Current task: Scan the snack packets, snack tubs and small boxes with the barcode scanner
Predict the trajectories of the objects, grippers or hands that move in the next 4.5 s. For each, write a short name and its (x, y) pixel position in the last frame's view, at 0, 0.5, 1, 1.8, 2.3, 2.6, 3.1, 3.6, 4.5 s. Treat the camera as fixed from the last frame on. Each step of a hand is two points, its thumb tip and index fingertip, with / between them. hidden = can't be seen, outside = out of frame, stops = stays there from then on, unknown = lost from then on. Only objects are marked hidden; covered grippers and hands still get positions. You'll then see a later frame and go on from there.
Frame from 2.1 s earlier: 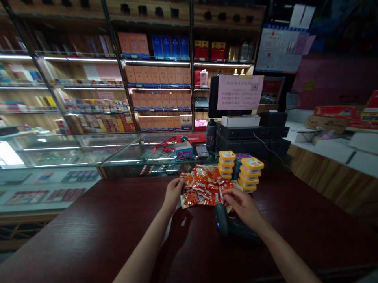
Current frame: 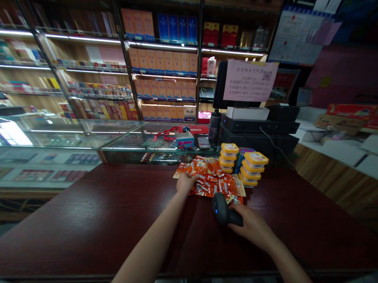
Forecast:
dark handheld barcode scanner: (226, 213) (225, 191) (203, 190) (205, 190) stops
orange snack packet: (189, 171) (180, 166) (177, 171) (175, 171) (155, 179) (152, 178) (144, 176) stops
orange snack packet: (187, 190) (187, 190) (187, 190) (187, 190) (187, 190) (187, 190) (187, 190) (193, 190) (178, 184)
left hand: (199, 177)/(192, 181) (182, 177)/(175, 180) (178, 184)/(174, 185) (177, 182)/(172, 182) (155, 187)/(148, 180) (168, 186)/(163, 182) (168, 186)/(168, 181) (195, 200)/(194, 184) (177, 180)/(180, 179)
right hand: (232, 224)/(227, 213) (218, 196)/(218, 194) (193, 199)/(198, 197) (196, 198)/(201, 200) (197, 198)/(200, 195) (197, 200)/(202, 200) (200, 197)/(202, 195) stops

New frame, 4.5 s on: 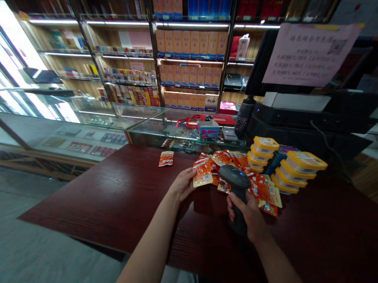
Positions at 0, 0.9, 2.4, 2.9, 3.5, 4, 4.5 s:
dark handheld barcode scanner: (237, 186) (222, 192) (227, 189) (228, 188) (237, 185) (236, 185) (233, 186)
orange snack packet: (203, 174) (183, 163) (168, 156) (163, 157) stops
orange snack packet: hidden (204, 164) (204, 164) (204, 164) (214, 159) (208, 153) (191, 155)
left hand: (200, 169)/(202, 169) (181, 166)/(182, 166) (168, 157)/(165, 156) (169, 163)/(169, 160) (215, 156)/(213, 161) (203, 160)/(199, 160) (196, 165)/(193, 163)
right hand: (229, 192)/(227, 189) (215, 202)/(216, 199) (218, 198)/(219, 192) (220, 197)/(220, 191) (229, 190)/(229, 188) (229, 192)/(227, 187) (222, 197)/(226, 197)

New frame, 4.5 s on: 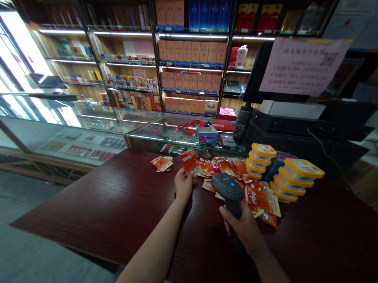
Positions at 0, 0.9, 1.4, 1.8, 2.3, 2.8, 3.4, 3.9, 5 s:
dark handheld barcode scanner: (230, 194) (229, 195) (229, 195) (230, 195) (233, 193) (239, 190) (237, 191) (226, 196) (229, 197)
orange snack packet: (190, 161) (189, 163) (168, 162) (166, 161) stops
orange snack packet: hidden hidden hidden hidden (205, 168) (212, 165) (203, 163) (190, 167) (177, 164)
left hand: (194, 171)/(192, 169) (192, 172)/(191, 171) (173, 162)/(172, 164) unknown
right hand: (220, 205)/(224, 205) (218, 205)/(220, 199) (220, 204)/(222, 201) (220, 204)/(222, 201) (223, 201)/(225, 199) (229, 195)/(229, 193) (227, 199)/(227, 196) (217, 206)/(219, 202) (219, 204)/(221, 200)

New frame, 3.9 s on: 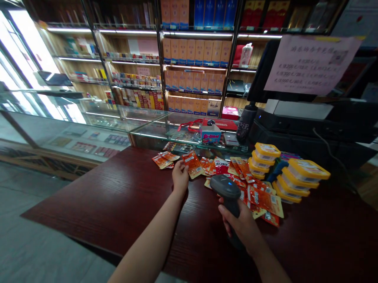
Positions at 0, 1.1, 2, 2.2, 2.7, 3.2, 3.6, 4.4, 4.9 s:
dark handheld barcode scanner: (229, 194) (232, 195) (232, 194) (238, 192) (293, 208) (298, 209) (273, 208) (240, 213) (246, 223)
orange snack packet: (193, 165) (180, 161) (168, 158) stops
orange snack packet: hidden hidden hidden hidden hidden hidden (214, 174) (207, 175) (191, 172)
left hand: (189, 166)/(188, 162) (175, 161)/(174, 162) (187, 167)/(188, 163) (201, 169)/(203, 166) (238, 172)/(236, 171) unknown
right hand: (219, 203)/(221, 200) (222, 202)/(223, 198) (223, 201)/(224, 198) (228, 196)/(231, 195) (279, 214)/(279, 212) (286, 214)/(283, 212) (261, 220)/(260, 216) (226, 222)/(230, 221) (256, 236)/(251, 216)

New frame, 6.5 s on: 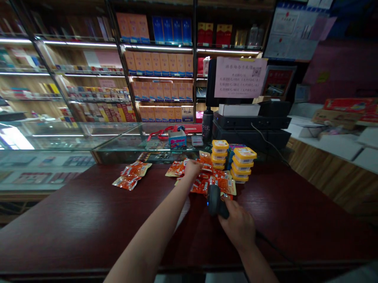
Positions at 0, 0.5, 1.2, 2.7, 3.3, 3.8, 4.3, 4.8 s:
dark handheld barcode scanner: (217, 203) (212, 205) (207, 200) (210, 209) (209, 211) (209, 210) (210, 205) (209, 195)
orange snack packet: (197, 167) (180, 177) (181, 177) (140, 168) stops
orange snack packet: hidden hidden hidden hidden hidden (188, 167) (174, 174) (173, 169)
left hand: (203, 165)/(198, 167) (180, 188)/(177, 192) (178, 189)/(177, 193) (160, 175)/(160, 172) (202, 165)/(198, 168) (195, 164)/(192, 166) (176, 180)/(172, 179) (177, 180)/(176, 171)
right hand: (224, 211)/(223, 198) (214, 214)/(214, 202) (195, 212)/(203, 211) (220, 216)/(216, 203) (220, 218)/(214, 205) (220, 219)/(214, 205) (217, 215)/(213, 200) (199, 206)/(204, 200)

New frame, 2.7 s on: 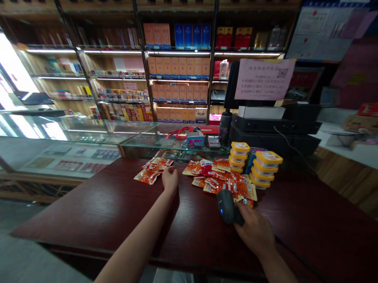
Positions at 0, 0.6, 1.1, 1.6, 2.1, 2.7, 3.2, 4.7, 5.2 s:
dark handheld barcode scanner: (229, 209) (228, 211) (228, 210) (230, 205) (231, 194) (232, 195) (227, 206) stops
orange snack packet: hidden hidden (206, 165) (194, 170) (193, 165) (193, 166) (188, 167) (157, 165) (157, 165)
red and white snack packet: (206, 167) (206, 167) (206, 167) (206, 167) (206, 167) (206, 167) (206, 167) (207, 166) (190, 171)
left hand: (179, 170)/(179, 168) (220, 164)/(215, 168) (213, 163)/(211, 164) (195, 177)/(191, 175) (196, 177)/(194, 168) (195, 177)/(194, 169) (189, 179)/(188, 169) (208, 168)/(204, 170) (190, 174)/(185, 174)
right hand: (240, 218)/(235, 204) (240, 220)/(233, 206) (240, 221)/(233, 205) (237, 216)/(233, 201) (223, 203)/(225, 199) (223, 204)/(226, 202) (236, 215)/(231, 201) stops

